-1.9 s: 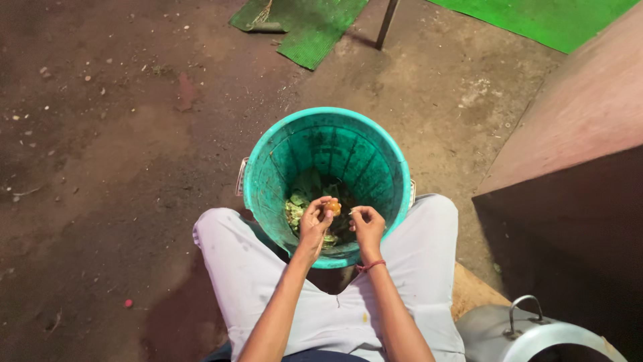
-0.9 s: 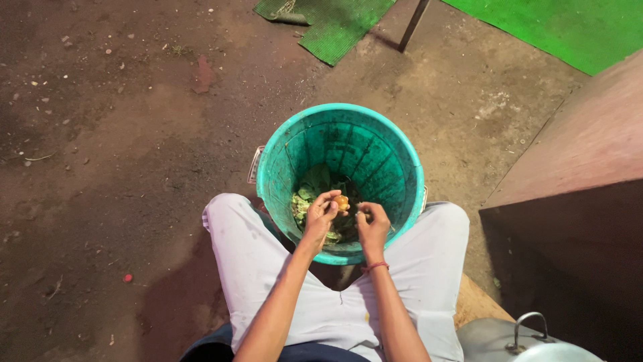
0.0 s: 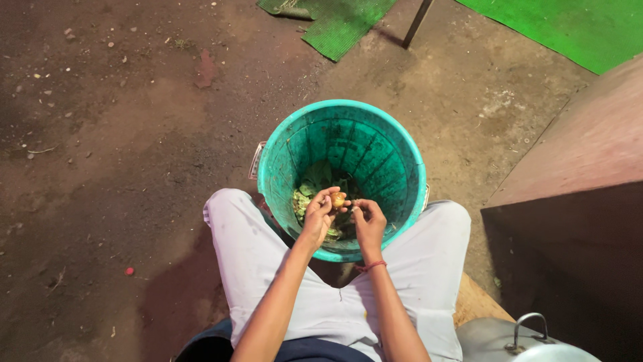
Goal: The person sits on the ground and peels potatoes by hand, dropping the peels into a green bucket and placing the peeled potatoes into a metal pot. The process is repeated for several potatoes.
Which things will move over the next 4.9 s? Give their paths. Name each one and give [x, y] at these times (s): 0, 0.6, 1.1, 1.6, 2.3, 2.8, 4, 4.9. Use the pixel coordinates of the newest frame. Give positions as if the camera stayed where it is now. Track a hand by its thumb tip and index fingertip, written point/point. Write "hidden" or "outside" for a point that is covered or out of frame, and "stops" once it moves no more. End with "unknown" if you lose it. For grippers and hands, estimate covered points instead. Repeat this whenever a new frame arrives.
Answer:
left hand: [329, 195]/[338, 189] [335, 197]/[344, 195] [340, 200]/[344, 191] [342, 202]/[347, 199] [330, 201]/[330, 196] [337, 203]/[332, 197] [342, 206]/[342, 198] [343, 199]/[339, 190]
right hand: [356, 207]/[357, 204] [349, 207]/[352, 207] [348, 209]/[350, 205] [346, 209]/[353, 213] [344, 215]/[346, 211] [344, 213]/[348, 210] [349, 212]/[351, 208] [350, 205]/[352, 201]

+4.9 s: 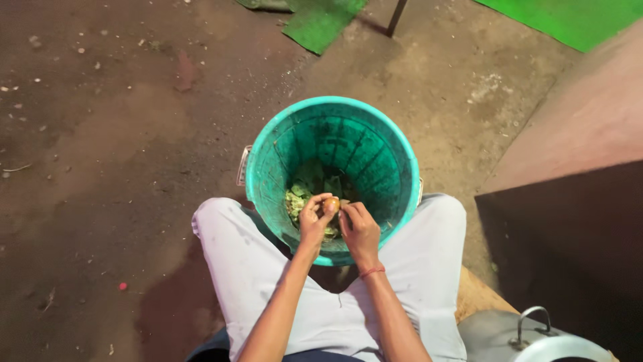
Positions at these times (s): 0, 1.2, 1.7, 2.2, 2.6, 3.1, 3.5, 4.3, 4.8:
left hand: [334, 204]/[330, 195] [334, 208]/[329, 198] [324, 203]/[330, 194] [333, 208]/[329, 196] [331, 206]/[329, 196] [332, 206]/[331, 197] [333, 207]/[333, 197] [318, 202]/[327, 195] [329, 206]/[332, 194]
right hand: [341, 211]/[343, 207] [336, 214]/[337, 211] [358, 209]/[361, 204] [337, 213]/[338, 209] stops

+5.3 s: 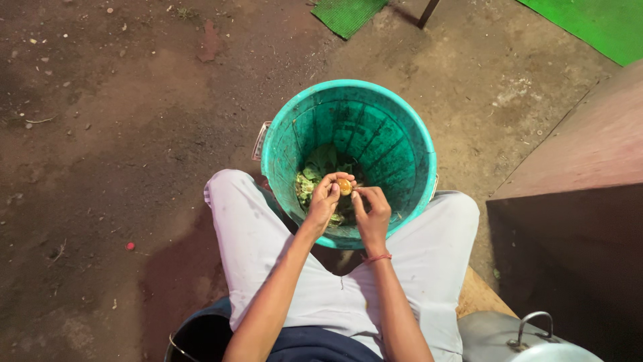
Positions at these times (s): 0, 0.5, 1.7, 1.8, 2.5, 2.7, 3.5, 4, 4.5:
right hand: [355, 194]/[357, 191] [358, 194]/[361, 196] [369, 190]/[368, 194] [370, 192]/[372, 192] [352, 194]/[354, 192] [367, 188]/[366, 191] [353, 194]/[356, 193] [359, 190]/[360, 186] [357, 188]/[360, 187]

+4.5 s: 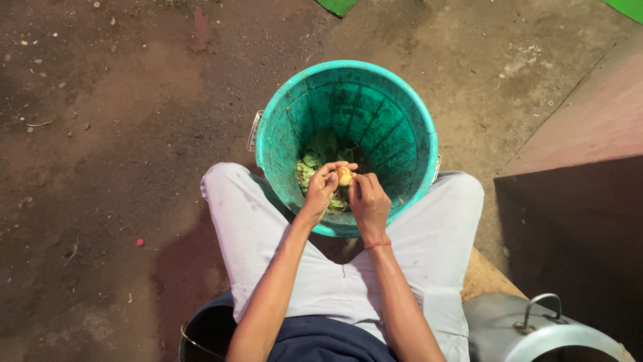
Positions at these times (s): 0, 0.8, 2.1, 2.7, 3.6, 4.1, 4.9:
small potato: [344, 176] [338, 175] [340, 178] [336, 177] [335, 181] [328, 180] [337, 176]
left hand: [336, 171]/[346, 165] [332, 170]/[337, 164] [340, 175]/[343, 167] [324, 171]/[337, 165] [328, 172]/[338, 169] [316, 171]/[329, 167] [328, 172]/[334, 165]
right hand: [353, 179]/[355, 178] [344, 182]/[346, 179] [347, 185]/[349, 182] [352, 184]/[348, 179] [346, 184]/[346, 185] [339, 189]/[341, 186] [355, 183]/[355, 182]

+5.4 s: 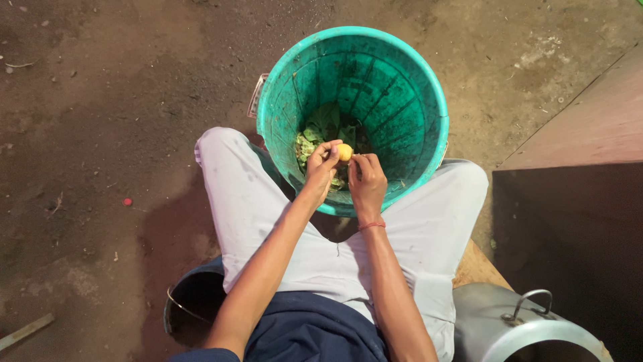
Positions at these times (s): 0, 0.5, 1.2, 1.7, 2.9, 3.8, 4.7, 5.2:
left hand: [335, 148]/[340, 142] [332, 146]/[345, 145] [338, 146]/[348, 145] [328, 146]/[344, 142] [340, 152]/[350, 145] [338, 153]/[346, 148] stops

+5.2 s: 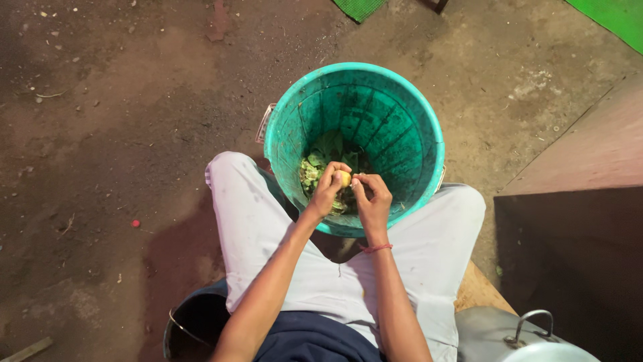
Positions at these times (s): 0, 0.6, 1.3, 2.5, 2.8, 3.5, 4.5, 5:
left hand: [339, 171]/[348, 170] [345, 174]/[352, 174] [349, 181]/[355, 183] [340, 172]/[349, 177] [343, 173]/[352, 177] [342, 174]/[351, 176] [342, 171]/[346, 179] [334, 163]/[347, 173]
right hand: [355, 181]/[357, 179] [359, 181]/[361, 180] [356, 188]/[359, 187] [357, 184]/[360, 185] [354, 184]/[356, 183] [353, 186]/[357, 185] [340, 195]/[348, 181] [351, 184]/[358, 182]

